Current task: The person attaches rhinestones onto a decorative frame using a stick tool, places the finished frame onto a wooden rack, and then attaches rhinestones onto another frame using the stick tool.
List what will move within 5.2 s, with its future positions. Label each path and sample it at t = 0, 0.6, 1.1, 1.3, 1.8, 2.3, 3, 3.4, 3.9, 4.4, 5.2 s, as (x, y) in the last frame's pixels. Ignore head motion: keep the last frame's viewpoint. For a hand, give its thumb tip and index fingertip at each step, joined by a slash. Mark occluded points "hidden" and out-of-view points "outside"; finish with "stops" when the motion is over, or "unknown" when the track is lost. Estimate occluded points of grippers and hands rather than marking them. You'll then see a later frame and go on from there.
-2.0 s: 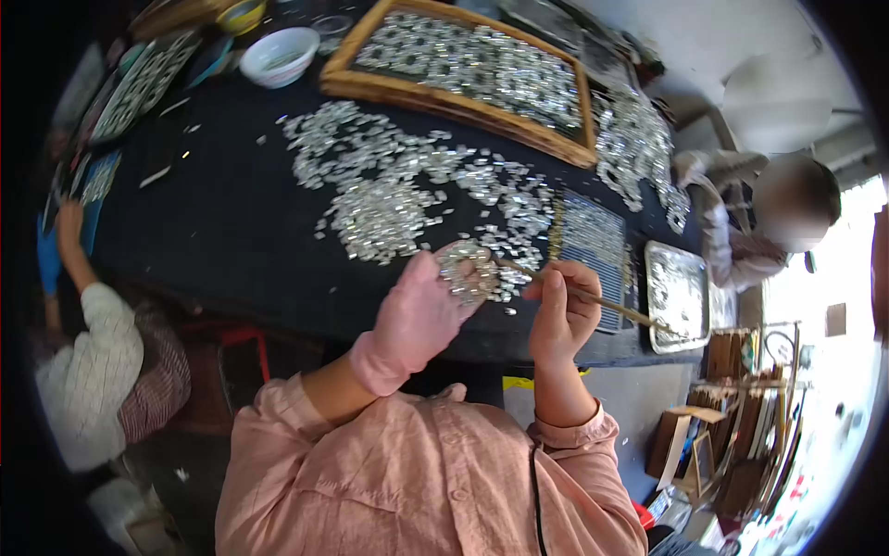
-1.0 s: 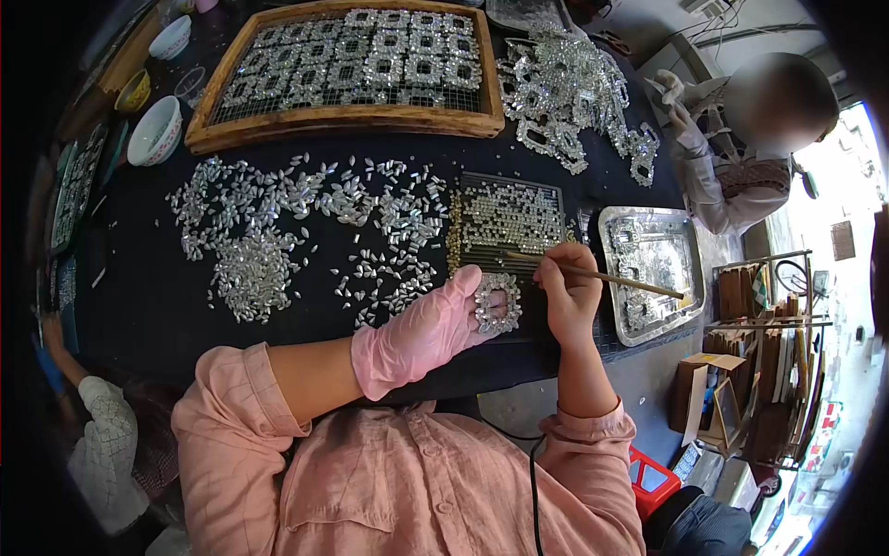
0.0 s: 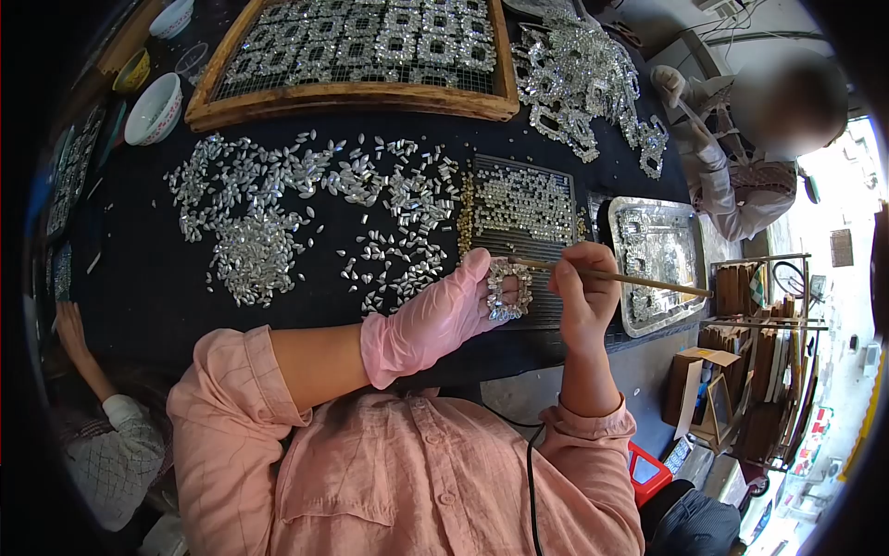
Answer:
thin wooden stick tool: (608, 277) (609, 263) (617, 281) (613, 282) (616, 275) (621, 273) (625, 280) (614, 289) (606, 286) (623, 256) (615, 286)
right hand: (559, 265)/(569, 251) (558, 249)/(565, 238) (566, 268)/(576, 254) (560, 269)/(568, 255) (565, 262)/(575, 249) (570, 258)/(578, 249) (572, 266)/(582, 256) (550, 279)/(559, 267) (538, 274)/(548, 264) (577, 236)/(581, 229) (572, 271)/(579, 261)

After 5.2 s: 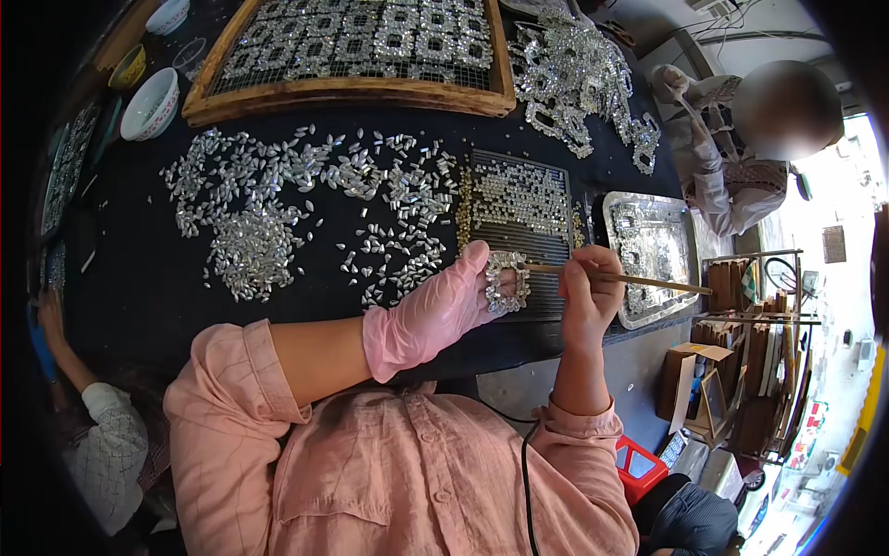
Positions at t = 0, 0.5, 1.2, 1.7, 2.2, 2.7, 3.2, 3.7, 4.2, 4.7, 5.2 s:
thin wooden stick tool: (613, 277) (617, 274) (614, 282) (614, 298) (552, 318) (552, 316) (613, 264) (616, 255) (622, 284) (623, 279) (620, 262)
right hand: (570, 263)/(577, 252) (573, 258)/(580, 249) (568, 261)/(574, 252) (572, 272)/(576, 261) (542, 275)/(535, 266) (538, 278)/(535, 267) (601, 241)/(590, 229) (579, 227)/(571, 233) (593, 257)/(576, 262) (595, 249)/(581, 255) (590, 233)/(578, 241)

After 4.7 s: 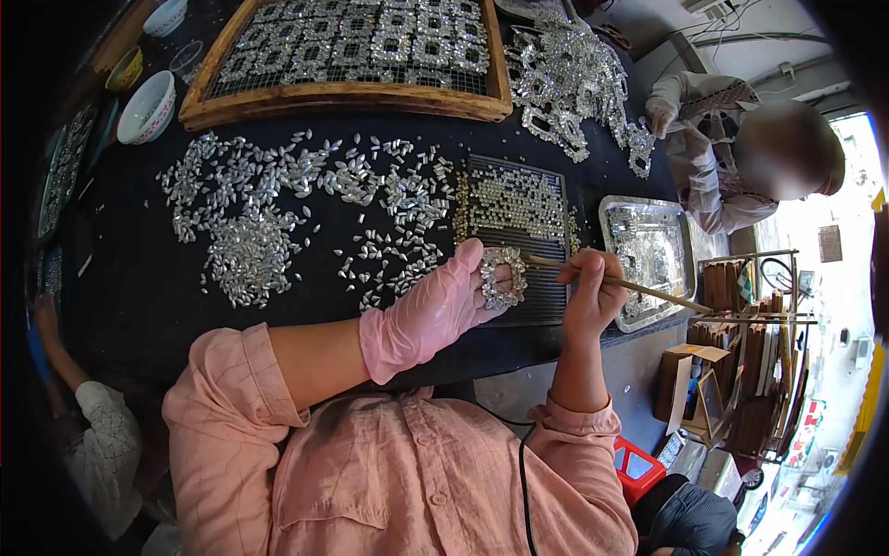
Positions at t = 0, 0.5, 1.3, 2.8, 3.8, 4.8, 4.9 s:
thin wooden stick tool: (620, 284) (616, 267) (612, 303) (612, 295) (618, 290) (614, 314) (614, 314)
right hand: (592, 254)/(577, 260) (587, 238)/(575, 246) (573, 271)/(563, 283) (578, 270)/(564, 276) (587, 262)/(575, 269) (583, 286)/(571, 295) (581, 285)/(570, 294)

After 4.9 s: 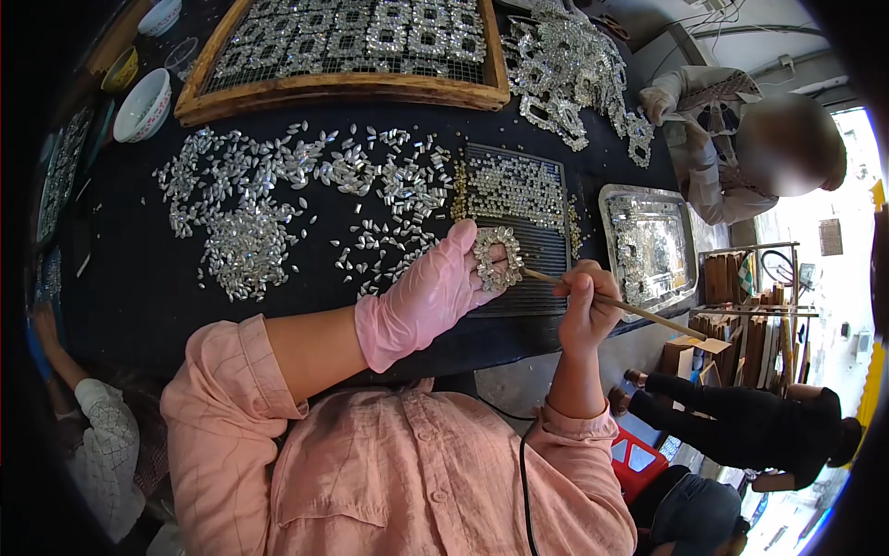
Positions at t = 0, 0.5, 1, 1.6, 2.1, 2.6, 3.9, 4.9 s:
thin wooden stick tool: (615, 303) (625, 260) (620, 290) (614, 300) (618, 253) (614, 300) (602, 299) (625, 248)
right hand: (581, 273)/(570, 283) (598, 232)/(589, 239) (596, 260)/(583, 269) (579, 274)/(570, 283) (584, 222)/(579, 231) (586, 275)/(574, 285) (556, 278)/(552, 282) (590, 217)/(579, 227)

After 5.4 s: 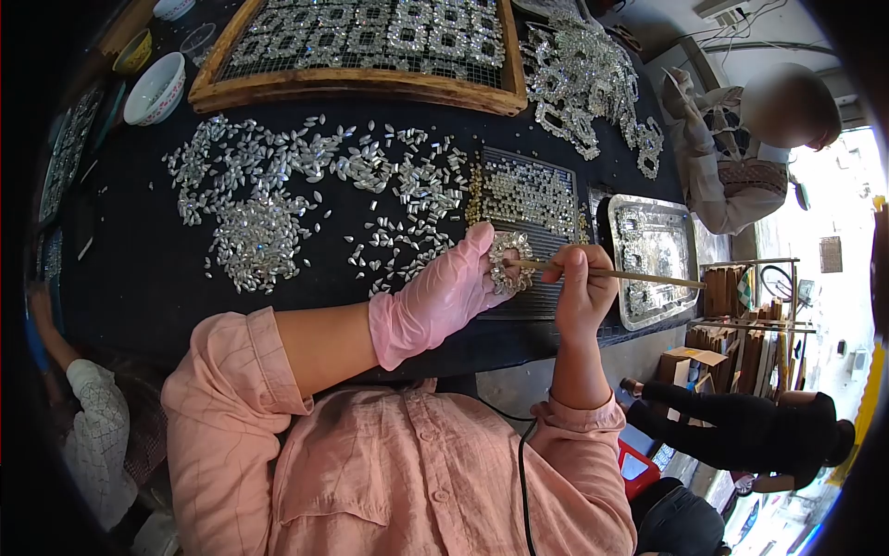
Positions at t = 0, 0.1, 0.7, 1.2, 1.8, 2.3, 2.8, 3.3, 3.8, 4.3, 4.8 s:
thin wooden stick tool: (611, 274) (609, 273) (619, 270) (613, 292) (628, 245) (611, 277) (608, 272) (607, 277) (639, 253) (627, 294) (611, 317)
right hand: (575, 250)/(562, 260) (574, 249)/(561, 259) (590, 248)/(576, 260) (568, 262)/(563, 272) (602, 218)/(592, 231) (583, 258)/(569, 268) (584, 253)/(568, 263) (576, 258)/(563, 269) (616, 225)/(605, 236) (609, 272)/(595, 278) (580, 296)/(571, 302)

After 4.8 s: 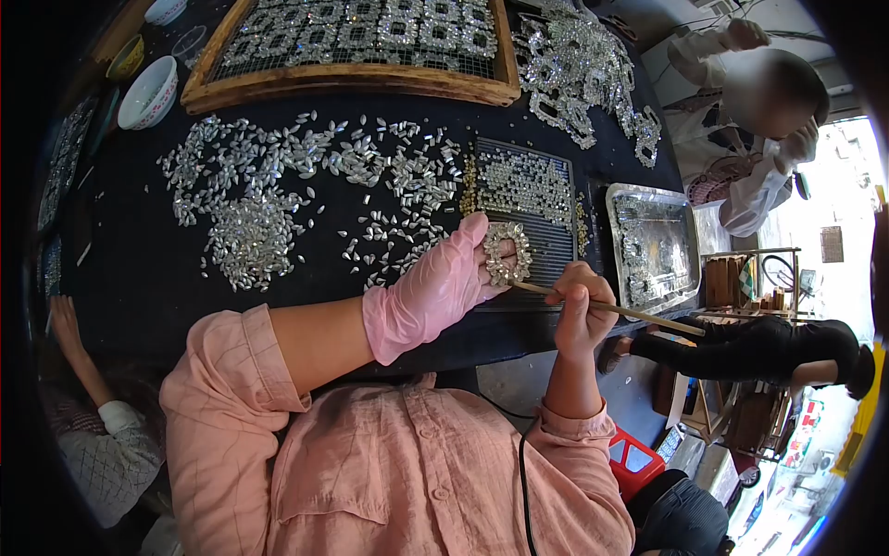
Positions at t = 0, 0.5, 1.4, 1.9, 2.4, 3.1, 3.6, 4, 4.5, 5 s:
thin wooden stick tool: (608, 307) (640, 273) (623, 301) (627, 298) (646, 254) (649, 263) (609, 295) (605, 293) (618, 287) (646, 269)
left hand: (476, 210)/(517, 229) (479, 210)/(518, 228) (477, 213)/(518, 228) (481, 212)/(520, 229) (479, 212)/(517, 228) (481, 212)/(520, 228) (478, 212)/(518, 229) (477, 212)/(518, 228) (477, 209)/(519, 228) (457, 200)/(513, 226)
right hand: (576, 287)/(567, 293) (613, 243)/(602, 250) (585, 277)/(575, 290) (601, 270)/(585, 283) (620, 221)/(609, 235) (628, 231)/(613, 242) (565, 272)/(554, 279) (570, 268)/(558, 279) (610, 262)/(595, 250) (629, 228)/(619, 217)

